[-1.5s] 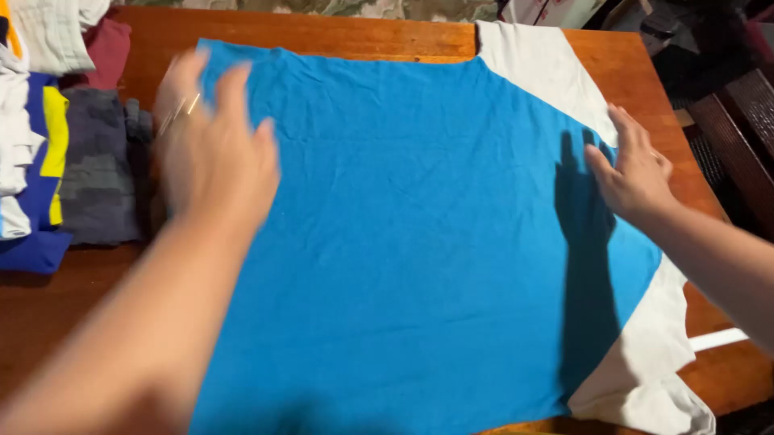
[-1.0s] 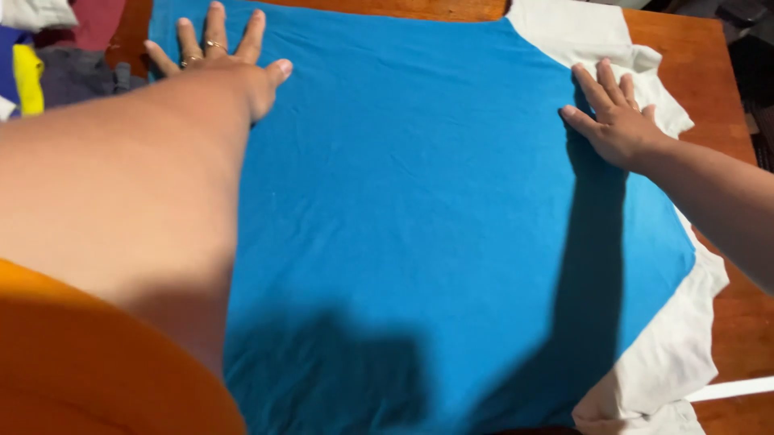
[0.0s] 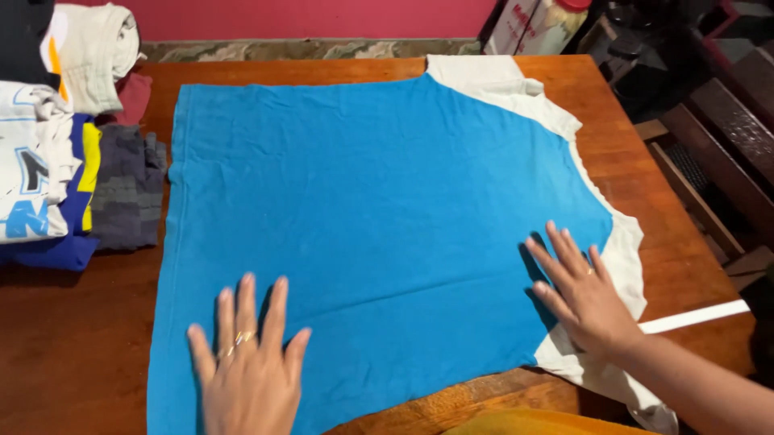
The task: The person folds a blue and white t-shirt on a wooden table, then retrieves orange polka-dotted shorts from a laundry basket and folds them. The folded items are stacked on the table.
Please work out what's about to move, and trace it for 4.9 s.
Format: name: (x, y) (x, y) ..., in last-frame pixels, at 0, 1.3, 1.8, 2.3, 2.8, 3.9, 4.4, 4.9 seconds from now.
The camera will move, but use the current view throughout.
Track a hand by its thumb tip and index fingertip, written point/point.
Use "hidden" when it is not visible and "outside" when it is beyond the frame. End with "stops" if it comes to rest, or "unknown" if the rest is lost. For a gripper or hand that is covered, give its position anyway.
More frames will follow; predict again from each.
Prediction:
blue and white t-shirt: (381, 230) (386, 225) (390, 207) (386, 201) (385, 191) (374, 192) (384, 173) (380, 182)
left hand: (306, 336)/(279, 284) (377, 385)/(378, 362) (363, 288)/(369, 284) (454, 229)/(454, 225) (441, 230)/(447, 213) (216, 344)/(223, 348) (195, 249)/(188, 255) (175, 292)/(163, 294)
right hand: (535, 287)/(527, 242) (620, 406)/(583, 351) (636, 227)/(613, 215) (630, 231)/(634, 221) (615, 235)/(627, 210) (438, 230)/(430, 224) (405, 276)/(406, 246) (437, 278)/(427, 269)

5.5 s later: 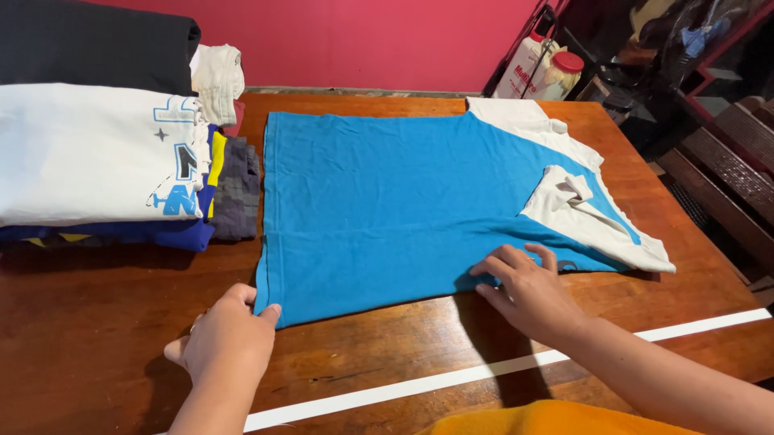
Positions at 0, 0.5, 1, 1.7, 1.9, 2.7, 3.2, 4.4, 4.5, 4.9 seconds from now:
blue and white t-shirt: (435, 205) (439, 210) (435, 206) (432, 204) (439, 201) (452, 205) (436, 211) (456, 211) stops
left hand: (273, 306)/(256, 302) (284, 304)/(259, 300) (291, 295)/(254, 250) (536, 202)/(529, 196) (542, 187)/(535, 190) (527, 285)/(537, 279) (492, 263)/(495, 265) (474, 214)/(471, 219) (504, 217)/(492, 221) (521, 223)/(503, 220)
right hand: (484, 287)/(477, 276) (493, 305)/(476, 277) (520, 288)/(504, 282) (609, 232)/(612, 222) (623, 204)/(626, 197) (643, 227)/(645, 233) (652, 238)/(650, 226) (604, 221)/(604, 201) (606, 227)/(610, 216) (618, 225)/(619, 216)

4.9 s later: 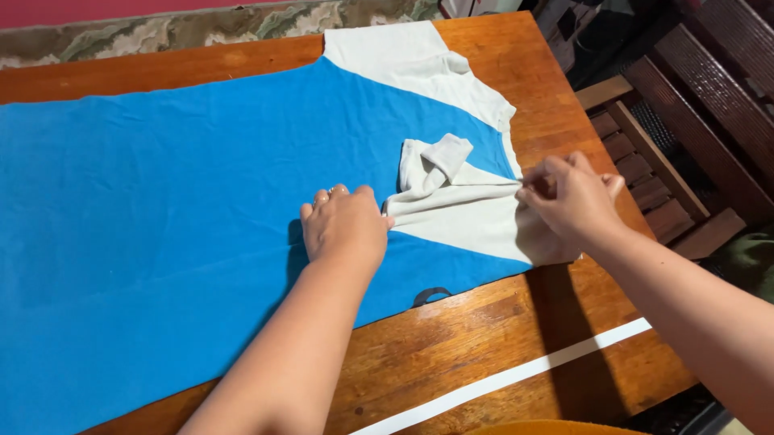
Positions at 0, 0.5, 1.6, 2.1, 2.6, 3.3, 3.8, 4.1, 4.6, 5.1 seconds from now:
blue and white t-shirt: (272, 211) (275, 209) (260, 201) (260, 218) (263, 211) (255, 205) (260, 209) (269, 207) (278, 221) (277, 222)
left hand: (382, 217)/(366, 210) (423, 179)/(423, 153) (384, 155)/(377, 106) (455, 293)/(458, 292) (391, 131)/(377, 104) (397, 144)/(394, 126) (427, 236)/(404, 194) (420, 264)/(412, 204) (384, 276)/(377, 221) (64, 172)/(80, 174)
right hand: (523, 197)/(527, 184) (443, 182)/(441, 163) (515, 128)/(513, 112) (548, 249)/(562, 256) (489, 114)/(490, 92) (511, 123)/(506, 114) (506, 216)/(511, 192) (536, 230)/(525, 223) (512, 234)/(511, 226) (314, 122)/(302, 121)

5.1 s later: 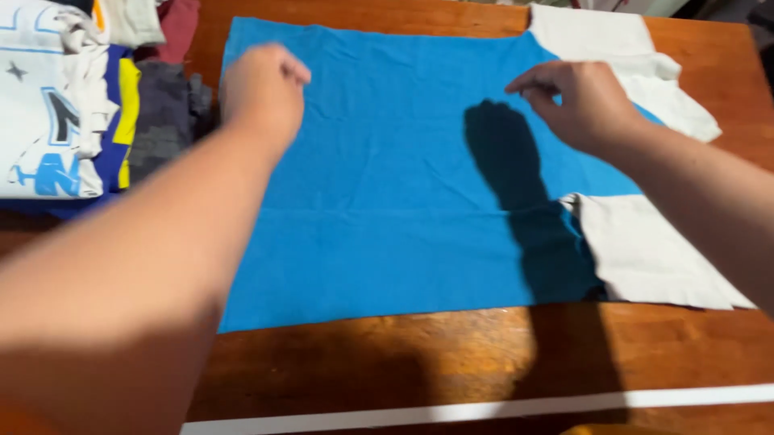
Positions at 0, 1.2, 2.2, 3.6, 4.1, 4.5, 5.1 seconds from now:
blue and white t-shirt: (447, 181) (461, 220) (460, 218) (451, 218) (456, 222) (466, 215) (481, 213)
left hand: (288, 81)/(301, 87) (240, 196)/(243, 169) (267, 168)/(265, 150) (246, 135)/(238, 77) (241, 191)/(246, 134) (314, 160)/(308, 125) (495, 81)/(482, 45)
right hand: (531, 92)/(515, 88) (543, 210)/(531, 170) (528, 169)/(526, 154) (538, 162)/(531, 117) (515, 202)/(499, 178) (574, 214)/(555, 199) (670, 188)/(649, 185)

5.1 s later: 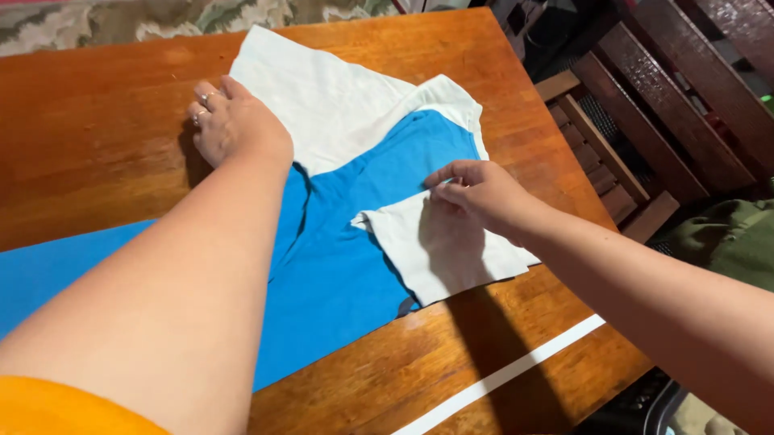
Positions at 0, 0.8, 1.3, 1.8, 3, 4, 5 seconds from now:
blue and white t-shirt: (284, 266) (249, 287) (269, 291) (226, 316) (219, 295) (216, 288) (203, 299)
left hand: (253, 120)/(223, 85) (399, 209)/(408, 201) (459, 283)/(457, 287) (64, 317)/(69, 321) outside outside outside
right hand: (441, 190)/(427, 190) (452, 168)/(442, 175) (506, 167)/(484, 161) (453, 193)/(448, 190) (372, 151)/(372, 139) (361, 173)/(365, 162) (452, 203)/(447, 205)

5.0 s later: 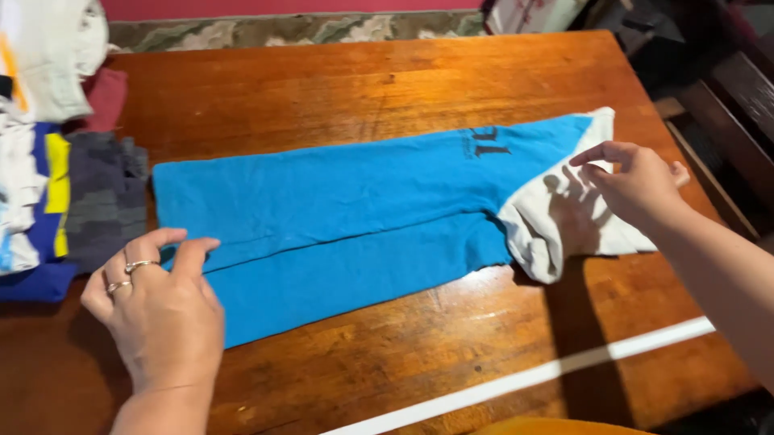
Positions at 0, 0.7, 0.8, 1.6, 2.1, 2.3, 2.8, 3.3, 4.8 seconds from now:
blue and white t-shirt: (387, 217) (418, 217) (424, 212) (432, 204) (435, 200) (416, 202) (432, 196) (438, 195) (433, 205)
left hand: (196, 276)/(211, 253) (559, 226)/(573, 217) (593, 228)/(584, 173) (591, 171)/(548, 175) (566, 102)/(534, 115) (521, 166)/(493, 157) (521, 183)/(497, 175) (540, 162)/(540, 130) (219, 249)/(178, 253)
right hand: (583, 170)/(575, 173) (564, 218)/(561, 201) (577, 221)/(576, 201) (629, 179)/(631, 179) (661, 94)/(640, 102) (616, 152)/(612, 121) (638, 178)/(627, 161) (595, 135)/(589, 127) (476, 285)/(455, 262)

